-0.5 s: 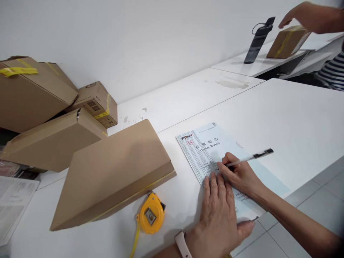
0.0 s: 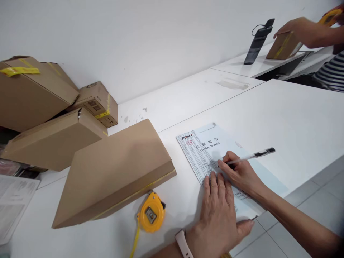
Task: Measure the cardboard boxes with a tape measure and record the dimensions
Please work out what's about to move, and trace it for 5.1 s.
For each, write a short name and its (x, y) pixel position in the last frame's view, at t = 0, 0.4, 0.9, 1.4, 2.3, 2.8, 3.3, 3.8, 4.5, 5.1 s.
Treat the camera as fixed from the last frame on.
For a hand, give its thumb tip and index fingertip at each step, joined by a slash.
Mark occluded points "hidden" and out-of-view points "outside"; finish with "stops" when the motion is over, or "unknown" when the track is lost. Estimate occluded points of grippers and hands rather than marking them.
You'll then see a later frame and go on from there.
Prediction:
black and clear pen: (247, 158) (246, 158) (248, 157) (247, 156) (247, 157) (247, 155) (248, 156) (248, 156) (248, 155) (221, 170)
left hand: (255, 219)/(227, 178) (255, 219)/(227, 178) (255, 218)/(227, 178) (255, 218)/(227, 178) (256, 219)/(227, 178) (255, 219)/(227, 178) (256, 218)/(227, 179) (257, 220)/(227, 179) (256, 219)/(227, 179) (242, 224)/(224, 197)
right hand: (218, 161)/(227, 168) (218, 162)/(227, 169) (218, 161)/(227, 168) (219, 161)/(228, 167) (219, 160)/(228, 167) (220, 161)/(228, 167) (221, 160)/(228, 166) (221, 160)/(228, 166) (221, 159)/(229, 166) (224, 156)/(216, 142)

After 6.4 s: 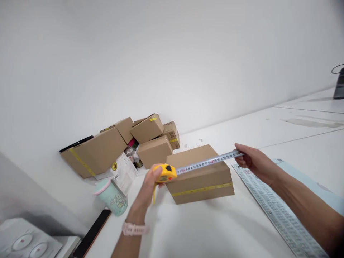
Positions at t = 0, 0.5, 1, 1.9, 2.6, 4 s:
yellow tape measure: (166, 173) (156, 169) (158, 169) (195, 215) (215, 206) (168, 210)
left hand: (163, 167)/(166, 170) (156, 163)/(159, 164) (159, 163)/(162, 164) (190, 207)/(200, 203) (207, 196)/(218, 198) (168, 203)/(165, 195)
right hand: (231, 146)/(240, 160) (215, 148)/(224, 158) unknown

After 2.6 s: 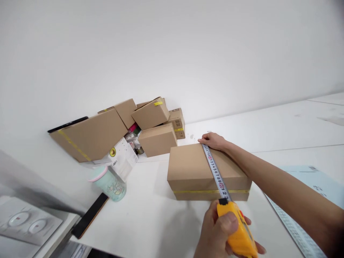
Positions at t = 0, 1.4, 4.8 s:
yellow tape measure: (235, 228) (169, 213) outside
left hand: (228, 217)/(237, 214) (170, 208)/(166, 193) outside/(219, 223)
right hand: (198, 141)/(207, 144) (248, 160)/(237, 156) (269, 195)/(268, 204)

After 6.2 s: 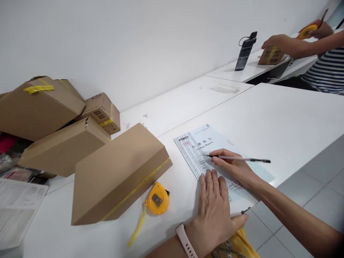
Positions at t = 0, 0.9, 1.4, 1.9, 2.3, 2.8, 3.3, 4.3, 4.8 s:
black and clear pen: (238, 158) (232, 152) (231, 152) (231, 150) (230, 151) (228, 149) (228, 149) (227, 149) (226, 147)
right hand: (213, 155)/(211, 157) (211, 160)/(219, 165) stops

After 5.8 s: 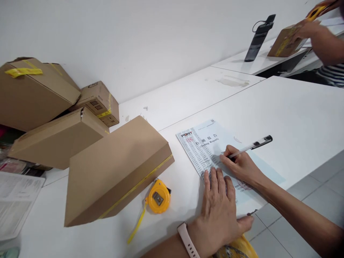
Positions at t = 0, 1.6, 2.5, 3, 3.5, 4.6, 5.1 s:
yellow tape measure: (159, 197) (162, 194) (164, 217) outside (26, 224) (56, 198) (58, 187)
black and clear pen: (248, 148) (223, 218) stops
right hand: (219, 156)/(227, 161) (228, 150)/(216, 144) (221, 181)/(211, 168) outside unknown

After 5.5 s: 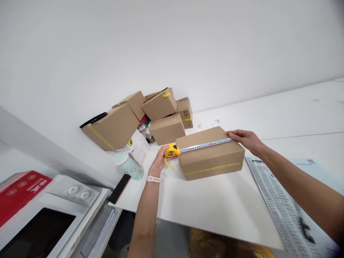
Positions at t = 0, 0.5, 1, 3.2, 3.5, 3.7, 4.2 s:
yellow tape measure: (172, 151) (165, 164) (165, 163) (162, 165) (161, 167) (162, 167) (234, 205)
flat cardboard box with yellow tape stripe: (210, 153) (209, 164) stops
right hand: (226, 134)/(227, 135) (231, 145)/(223, 147) (229, 148)/(224, 149) (221, 143)/(227, 154) (221, 143)/(228, 153) (221, 142)/(232, 151) (195, 138)/(203, 142)

